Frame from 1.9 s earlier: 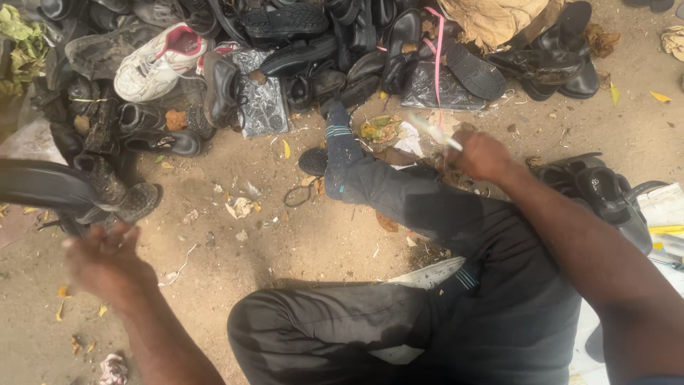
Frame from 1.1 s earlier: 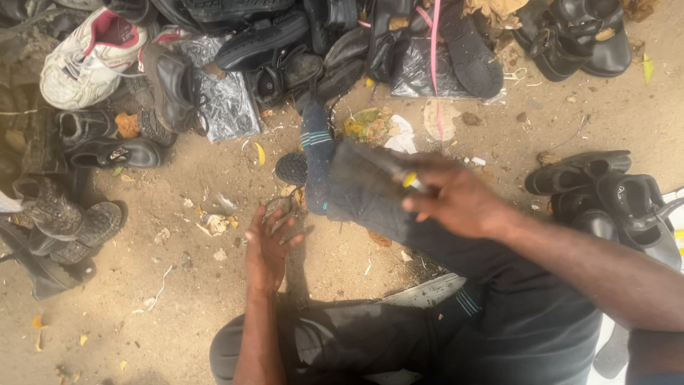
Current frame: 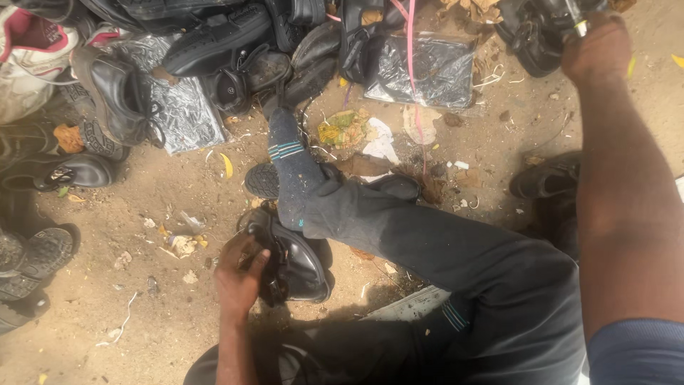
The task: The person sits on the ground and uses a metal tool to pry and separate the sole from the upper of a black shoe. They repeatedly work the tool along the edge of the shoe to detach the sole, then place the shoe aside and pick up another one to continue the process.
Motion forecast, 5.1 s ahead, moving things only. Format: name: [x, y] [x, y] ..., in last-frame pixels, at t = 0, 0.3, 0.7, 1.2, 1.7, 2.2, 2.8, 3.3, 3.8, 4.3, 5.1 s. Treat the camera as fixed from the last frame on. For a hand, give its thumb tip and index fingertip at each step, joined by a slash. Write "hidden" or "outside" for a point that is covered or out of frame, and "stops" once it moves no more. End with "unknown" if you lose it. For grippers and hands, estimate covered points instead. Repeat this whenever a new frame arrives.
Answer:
knife with yellow handle: [577, 19] [546, 56] [511, 99] [241, 179] [359, 279] [367, 279] [347, 279] [335, 279] [316, 279] [324, 280] [307, 289]
small black leather shoe: [276, 278] [282, 274] [309, 274] [310, 275] [313, 279] [261, 241] [289, 251] [288, 253] [290, 256] [295, 254] [299, 254]
small black lace-up shoe: [534, 37] [539, 47] [465, 98] [222, 232] [169, 235] stops
black strap shoe: [533, 81] [514, 97] [494, 114] [249, 183] stops
left hand: [265, 253]/[253, 237] [273, 243]/[263, 229] [305, 252]/[286, 231] [302, 295]/[284, 268] [287, 299]/[285, 296] [249, 263]/[244, 262] [285, 277]/[280, 269] [296, 273]/[293, 267] [296, 271]/[289, 264] [293, 267]/[288, 264] [289, 266]/[289, 267]
right hand: [562, 30]/[599, 15] [563, 51]/[577, 35] [504, 127]/[517, 102] [247, 196]/[249, 175] [364, 307]/[372, 286] [372, 305]/[374, 287] [353, 303]/[359, 287] [350, 301]/[354, 287] [329, 297]/[331, 290] [334, 298]/[342, 294] [314, 308]/[309, 313]

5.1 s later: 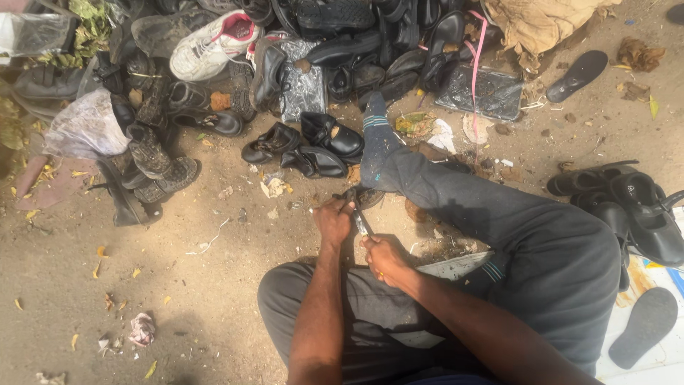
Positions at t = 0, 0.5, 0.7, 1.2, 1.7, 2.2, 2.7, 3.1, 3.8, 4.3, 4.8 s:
knife with yellow handle: [362, 222] [352, 233] [353, 246] [394, 229] [394, 234] [390, 245] [388, 240] [389, 257] [411, 226] [399, 227] [394, 221]
small black leather shoe: [358, 199] [359, 198] [356, 198] [366, 197] [378, 206] [376, 211] [382, 213] [390, 212] [356, 213] stops
left hand: [351, 200]/[350, 203] [349, 200]/[346, 202] [347, 195]/[344, 203] [363, 214]/[358, 214] [382, 212]/[379, 213] [381, 210]/[386, 216] [374, 205]/[378, 208] [387, 235]/[394, 222] [396, 214]/[391, 210] [385, 201]/[381, 198] [380, 196]/[380, 201]
right hand: [366, 238]/[359, 244] [350, 238]/[352, 248] [352, 249]/[354, 254] [392, 245]/[390, 255] [391, 240]/[396, 248] [390, 255]/[393, 263] [388, 243]/[385, 256] [388, 264]/[385, 269] [421, 236]/[431, 248] [404, 238]/[407, 248] [397, 231]/[399, 234]

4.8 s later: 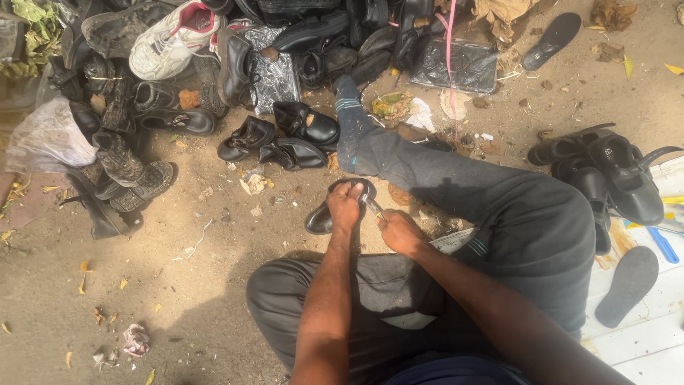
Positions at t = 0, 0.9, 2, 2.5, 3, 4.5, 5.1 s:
knife with yellow handle: [375, 209] [368, 216] [367, 204] [367, 213] [370, 231] [381, 230] [379, 227]
small black leather shoe: [335, 209] [340, 205] [345, 204] [346, 200] [342, 196] [353, 202] [355, 199]
left hand: [359, 185]/[360, 189] [339, 176]/[346, 182] [348, 192]/[347, 192] [341, 187]/[345, 186] [346, 219]/[333, 205] [364, 206]/[360, 203] [367, 206]/[364, 203]
right hand: [379, 218]/[382, 221] [371, 230]/[375, 228] [376, 219]/[378, 218] [375, 228]/[380, 233] [380, 243]/[385, 247] [385, 238]/[390, 249] [380, 235]/[384, 249]

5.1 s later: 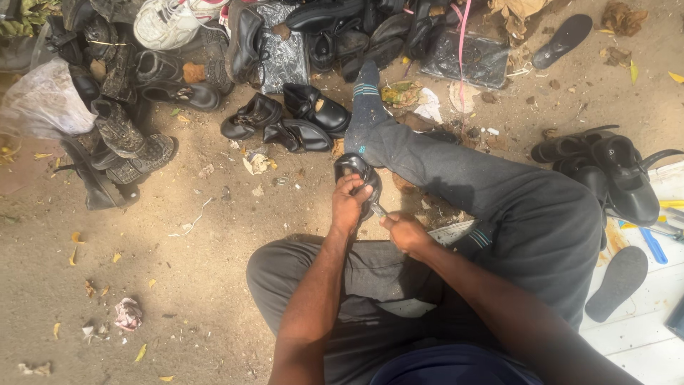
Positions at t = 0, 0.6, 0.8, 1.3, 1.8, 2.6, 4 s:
knife with yellow handle: [381, 212] [374, 243] [381, 244] [370, 203] [366, 208] [363, 215] [374, 198]
small black leather shoe: [358, 183] [361, 186] [365, 188] [363, 192] [362, 187] [367, 198] [359, 185]
left hand: [369, 190]/[366, 187] [369, 188]/[367, 187] [367, 185]/[365, 185] [341, 197]/[316, 182] [344, 200]/[341, 206] [348, 218]/[344, 226] [359, 191]/[342, 172]
right hand: [381, 220]/[383, 234] [374, 256]/[379, 260] [376, 260]/[378, 267] [383, 221]/[381, 201] [379, 220]/[366, 202] [384, 226]/[375, 217] [387, 211]/[381, 197]

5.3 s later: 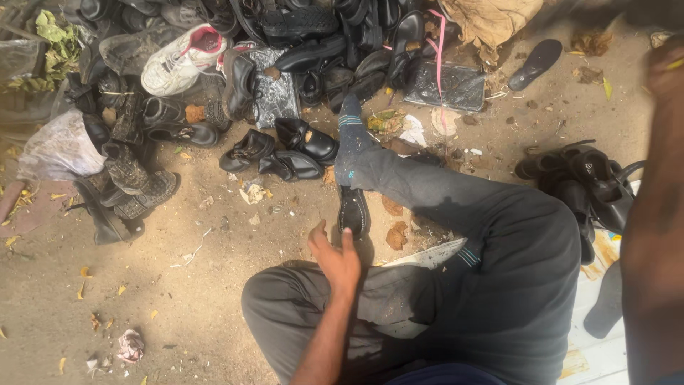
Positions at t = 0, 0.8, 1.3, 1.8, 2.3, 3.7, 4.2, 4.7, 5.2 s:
knife with yellow handle: hidden [408, 185] [391, 197] [390, 198] [376, 205] [348, 220] [338, 225] [349, 231] [355, 230]
small black leather shoe: [291, 166] [291, 166] [295, 181] [316, 209] [332, 201] [332, 202] [336, 198] [335, 198] [339, 204]
left hand: [345, 233]/[324, 226] [145, 187]/[156, 177] [310, 173]/[294, 190] [322, 218]/[313, 213] [334, 215]/[330, 213] [330, 209]/[326, 207] [329, 205]/[326, 201] [335, 201]/[333, 205] [340, 221]/[338, 221]
right hand: [534, 114]/[534, 107] [404, 203]/[406, 198] [397, 216]/[396, 206] [397, 215]/[395, 205] [391, 222]/[389, 212] [355, 234]/[355, 227] [341, 241]/[339, 235] [352, 247]/[355, 238] [358, 239]/[359, 234]

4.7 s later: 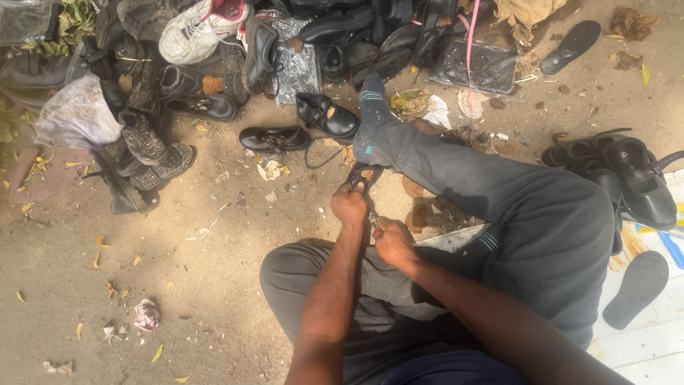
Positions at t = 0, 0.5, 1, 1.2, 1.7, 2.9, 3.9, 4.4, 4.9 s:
knife with yellow handle: [373, 216] [380, 215] [382, 218] [382, 217] [385, 232] [418, 225] [398, 202] [391, 209] [406, 204]
small black leather shoe: [361, 182] [366, 188] [375, 186] [376, 183] [383, 189] [371, 192] [362, 193] [363, 193] [366, 197]
left hand: [360, 184]/[357, 189] [364, 205]/[361, 205] [370, 193]/[369, 194] [373, 190]/[373, 191] [376, 188]/[380, 188] [396, 207]/[396, 203] [389, 185]/[390, 181] [383, 178]/[383, 175] [376, 199]/[375, 191]
right hand: [375, 232]/[378, 223] [383, 223]/[384, 219] [385, 234]/[386, 222] [382, 240]/[383, 228] [382, 242]/[383, 238] [422, 241]/[426, 247] [401, 216]/[403, 215] [397, 224]/[399, 217] [416, 219]/[417, 209]

